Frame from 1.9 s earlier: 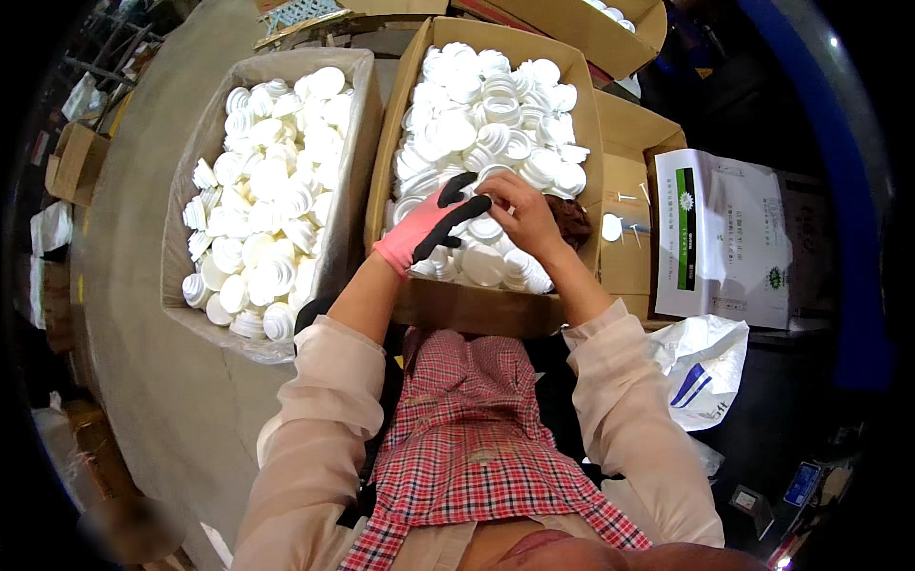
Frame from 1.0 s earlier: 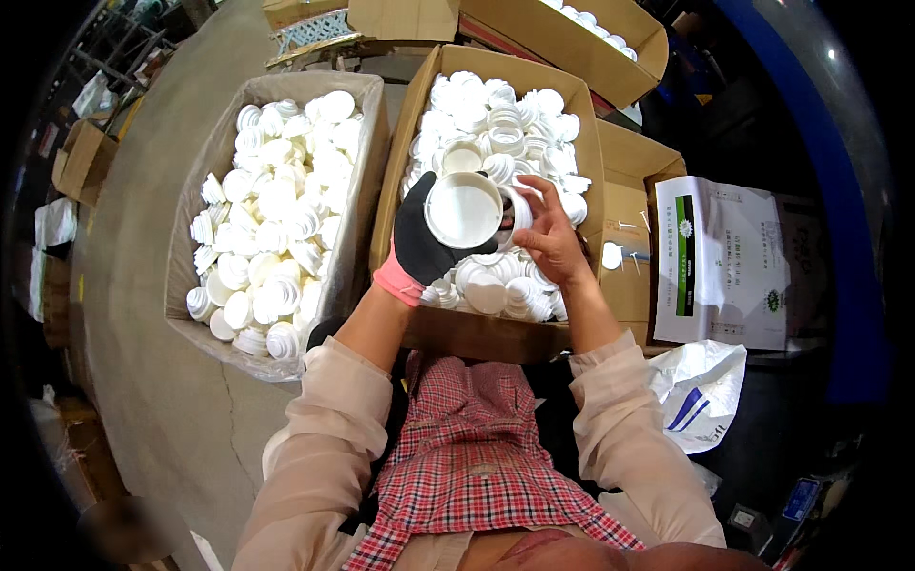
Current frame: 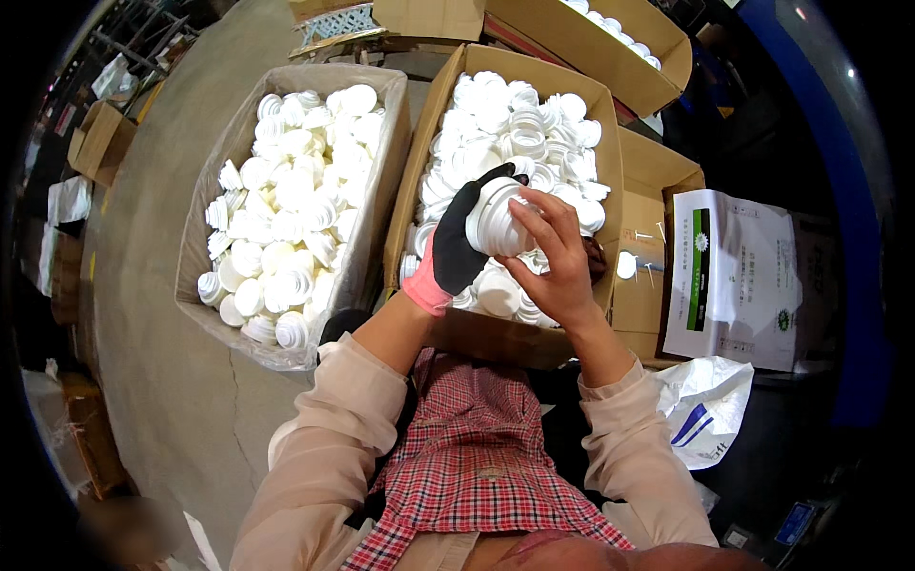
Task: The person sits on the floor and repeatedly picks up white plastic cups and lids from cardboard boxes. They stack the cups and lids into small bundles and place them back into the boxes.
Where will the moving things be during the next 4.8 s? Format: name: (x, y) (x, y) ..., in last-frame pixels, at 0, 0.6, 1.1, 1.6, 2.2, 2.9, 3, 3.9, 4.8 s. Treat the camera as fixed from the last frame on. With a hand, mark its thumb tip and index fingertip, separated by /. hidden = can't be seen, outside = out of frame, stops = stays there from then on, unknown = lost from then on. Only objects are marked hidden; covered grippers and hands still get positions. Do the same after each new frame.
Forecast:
white round plastic lid: (488, 216) (506, 221) (531, 232) (444, 183) hidden hidden hidden hidden hidden
white stepped plastic cup: (508, 220) (524, 231) (539, 243) (444, 173) hidden hidden hidden hidden hidden
white round plastic lid: hidden hidden hidden hidden (480, 264) (462, 193) (468, 196) (479, 215) (501, 226)
white stepped plastic cup: hidden hidden hidden hidden hidden (554, 221) (563, 213) (504, 220) (520, 234)
left hand: (509, 233)/(507, 181) (527, 253)/(522, 188) (522, 252)/(504, 216) (425, 189)/(441, 168) (484, 274)/(487, 223) (475, 210)/(492, 172) (501, 234)/(492, 178) (490, 220)/(494, 182) (521, 253)/(520, 192)
right hand: (508, 258)/(514, 207) (524, 246)/(538, 193) (569, 197)/(549, 216) (535, 227)/(529, 230) (498, 270)/(491, 249) (548, 235)/(550, 201) (570, 232)/(573, 186) (496, 260)/(514, 196) (536, 221)/(532, 194)

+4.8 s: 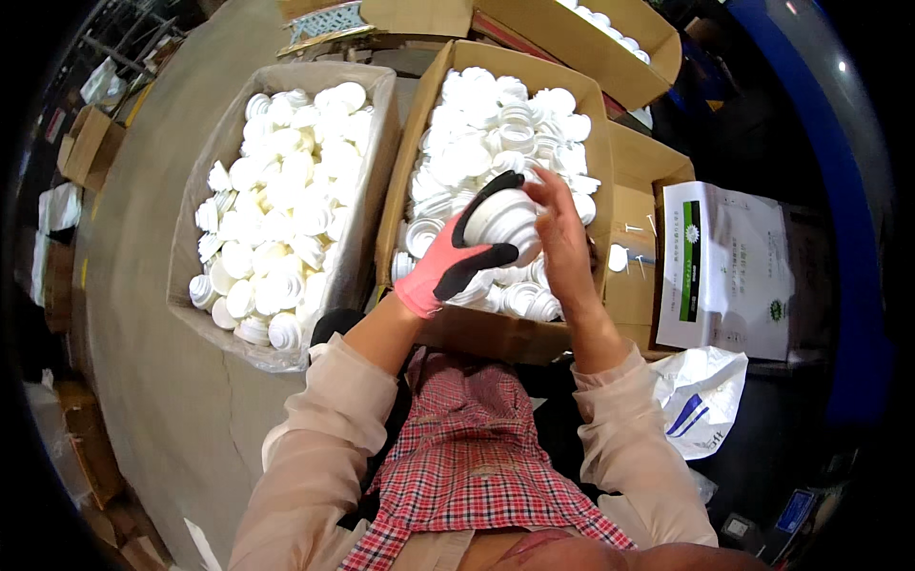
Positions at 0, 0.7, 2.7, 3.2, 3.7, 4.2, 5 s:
white stepped plastic cup: (512, 228) (505, 209) hidden hidden hidden hidden hidden
white round plastic lid: hidden hidden (433, 182) (501, 237) (486, 212) (479, 207) (488, 229)
white stepped plastic cup: hidden hidden hidden (557, 260) (582, 246) (556, 211) (505, 230)
left hand: (514, 248)/(511, 187) (477, 199)/(506, 208) (454, 220)/(442, 175) (537, 236)/(538, 183) (519, 227)/(522, 179) (511, 237)/(486, 183) (505, 243)/(499, 194)
right hand: (528, 215)/(524, 188) (553, 191)/(520, 182) (516, 206)/(522, 203) (534, 279)/(561, 241) (554, 270)/(588, 223) (536, 250)/(575, 175) (512, 266)/(513, 213)

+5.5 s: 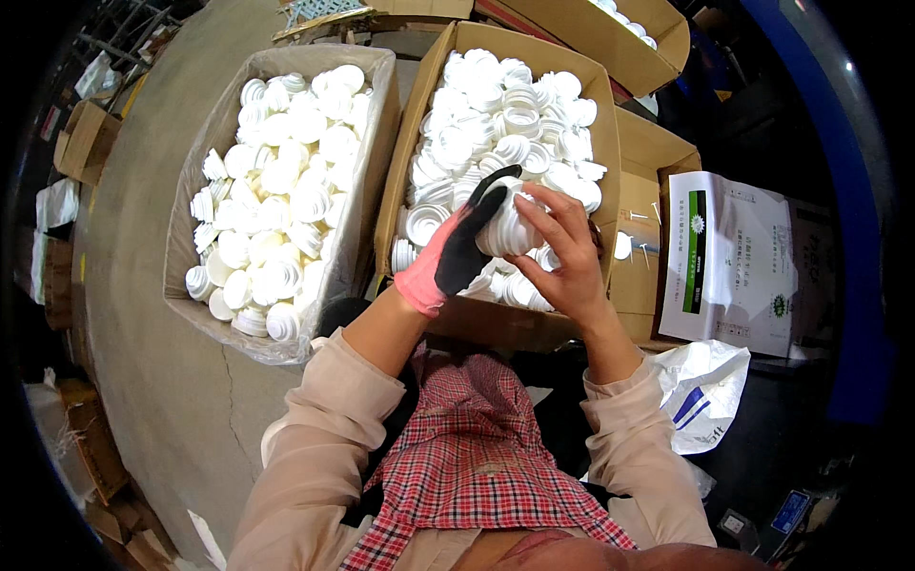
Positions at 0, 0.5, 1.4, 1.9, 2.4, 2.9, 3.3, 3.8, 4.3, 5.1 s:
white round plastic lid: (493, 217) (539, 224) (439, 182) hidden hidden hidden hidden hidden hidden hidden
white stepped plastic cup: (513, 221) (549, 233) (438, 173) hidden hidden hidden hidden hidden hidden hidden
white round plastic lid: hidden hidden hidden hidden (603, 314) (576, 332) (614, 241) (663, 211) (536, 229) hidden
white round plastic lid: hidden hidden hidden hidden hidden (634, 251) (634, 251) (634, 251) (604, 286) (541, 228)
white round plastic lid: hidden hidden hidden hidden hidden (617, 270) (617, 270) (617, 270) (606, 265) (542, 193)
left hand: (516, 235)/(513, 178) (532, 250)/(515, 209) (406, 174)/(429, 153) (383, 158)/(412, 152) (424, 181)/(439, 168) (466, 184)/(471, 184) (486, 189)/(487, 193) (496, 202)/(496, 203) (481, 199)/(483, 194) (548, 232)/(536, 171)
right hand: (516, 257)/(519, 202) (592, 191)/(554, 202) (524, 232)/(540, 184) (483, 285)/(464, 272) (626, 259)/(631, 255) (578, 331)/(581, 321) (607, 249)/(617, 245) (650, 224)/(662, 215) (599, 278)/(616, 250) (578, 232)/(571, 198)

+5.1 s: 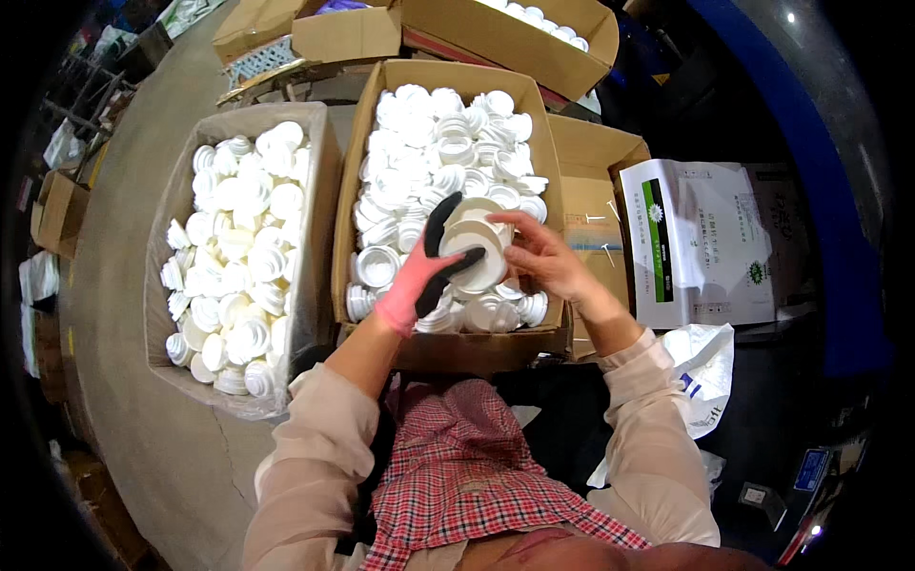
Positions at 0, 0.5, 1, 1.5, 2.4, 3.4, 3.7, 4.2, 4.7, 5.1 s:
brown cloth: (526, 258) (526, 258) (526, 258) (526, 258) (526, 258) (520, 229) (490, 263) (467, 281) (473, 312) (471, 294)
white round plastic lid: (470, 257) (458, 303) (401, 263) (382, 269) (421, 250) (413, 220) (436, 236) (459, 243) (426, 247) (435, 225)
white round plastic lid: (479, 218) (477, 257) (459, 273) (459, 273) (459, 273) (459, 273) (459, 273) (459, 273) (459, 273) hidden
left hand: (479, 259)/(461, 201) (452, 284)/(460, 239) (385, 241)/(389, 207) (383, 260)/(381, 225) (411, 249)/(416, 222) (446, 256)/(423, 203) (467, 264)/(437, 205) (458, 259)/(476, 245) (434, 237)/(417, 202) (428, 219)/(417, 204)
right hand: (512, 252)/(501, 220) (521, 312)/(504, 298) (697, 379)/(707, 350) (443, 271)/(438, 259) (622, 342)/(624, 331) (533, 241)/(540, 226) (493, 274)/(488, 238) (474, 289)/(463, 269) (478, 304)/(469, 297) (483, 293)/(461, 276)

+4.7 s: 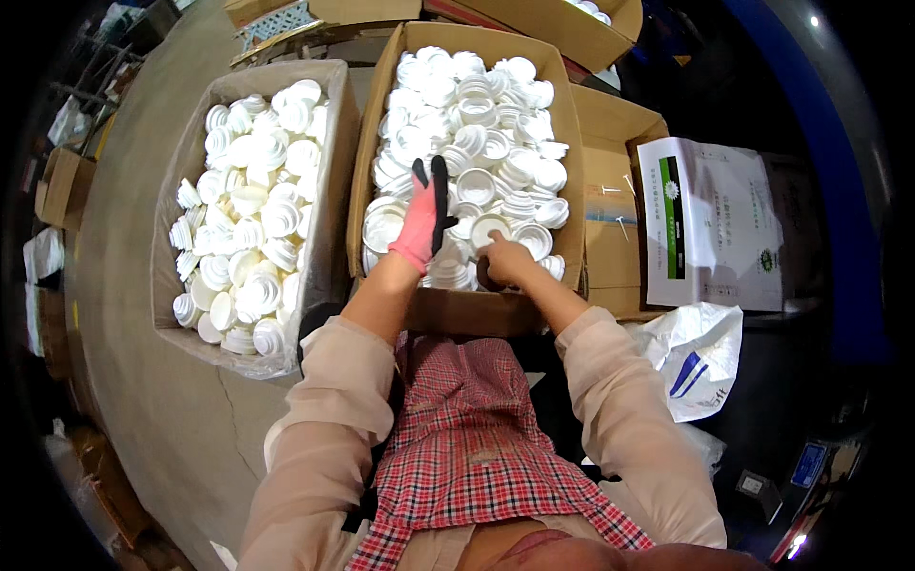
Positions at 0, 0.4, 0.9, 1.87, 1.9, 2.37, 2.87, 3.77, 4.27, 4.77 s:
brown cloth: (489, 273) (490, 252) (476, 247) (491, 242) (491, 244) (495, 219) (474, 227) (515, 225) (514, 218) (471, 237)
white round plastic lid: (446, 203) (457, 182) (475, 202) (456, 178) (456, 178) (456, 178) (456, 178) (456, 178) hidden hidden
white round plastic lid: (385, 228) (385, 228) (385, 228) (396, 223) (396, 222) (465, 226) (460, 233) hidden hidden hidden
white round plastic lid: hidden hidden hidden hidden hidden (390, 221) (390, 221) (429, 214) (446, 185) (457, 199)
left hand: (457, 192)/(439, 157) (452, 172)/(439, 160) (487, 209)/(482, 180) (400, 220)/(394, 206) (405, 222)/(397, 209) (468, 232)/(479, 200) (480, 224)/(494, 209) (417, 204)/(406, 195) (441, 200)/(448, 185) (413, 160)/(464, 171)
right hand: (494, 265)/(485, 257) (502, 252)/(481, 234) (482, 256)/(473, 229) (502, 243)/(492, 220) (501, 243)/(490, 220) (499, 232)/(493, 213) (464, 256)/(457, 240) (516, 237)/(507, 219) (513, 234)/(508, 216) (466, 264)/(461, 252)

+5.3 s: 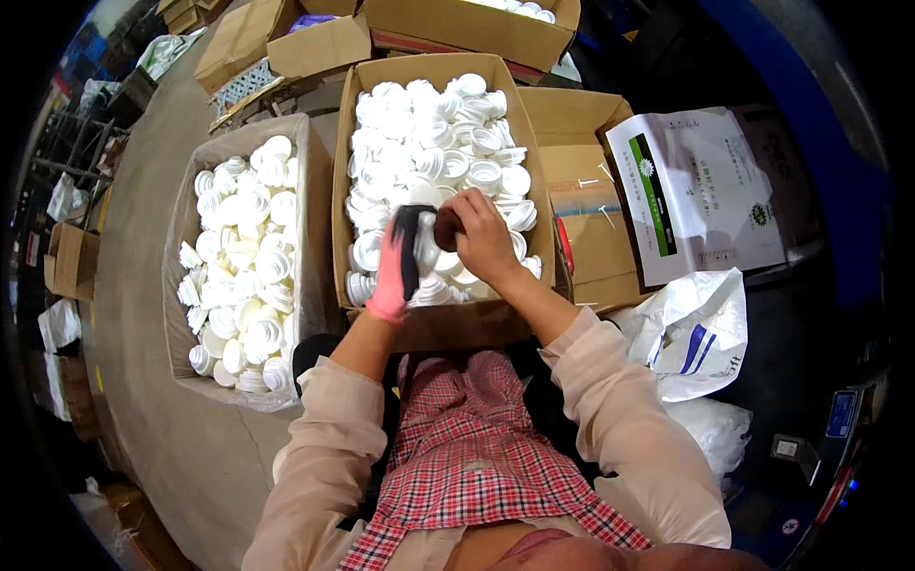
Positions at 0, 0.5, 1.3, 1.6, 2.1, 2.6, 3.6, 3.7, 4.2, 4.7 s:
brown cloth: (449, 228) (412, 281) stops
white round plastic lid: (425, 240) (378, 208) (422, 212) (418, 225) (404, 214) (402, 215) (409, 219) (407, 220) (413, 243) (257, 191)
white stepped plastic cup: hidden (525, 216) (455, 207) (440, 223) (421, 213) (420, 214) (410, 208) (408, 210) (412, 232) (247, 189)
left hand: (418, 234)/(421, 212) (328, 191)/(387, 174) (426, 230)/(422, 180) (438, 241)/(428, 189) (423, 234)/(409, 184) (401, 219)/(407, 181) (385, 207)/(411, 196) (379, 207)/(408, 197) (392, 223)/(412, 219) (261, 228)/(282, 198)
right hand: (457, 230)/(448, 216) (528, 225)/(526, 210) (454, 239)/(451, 181) (449, 258)/(433, 209) (422, 250)/(428, 188) (424, 252)/(423, 192) (454, 199)/(438, 173) (442, 227)/(432, 178) (421, 282)/(419, 201) (479, 238)/(484, 210)

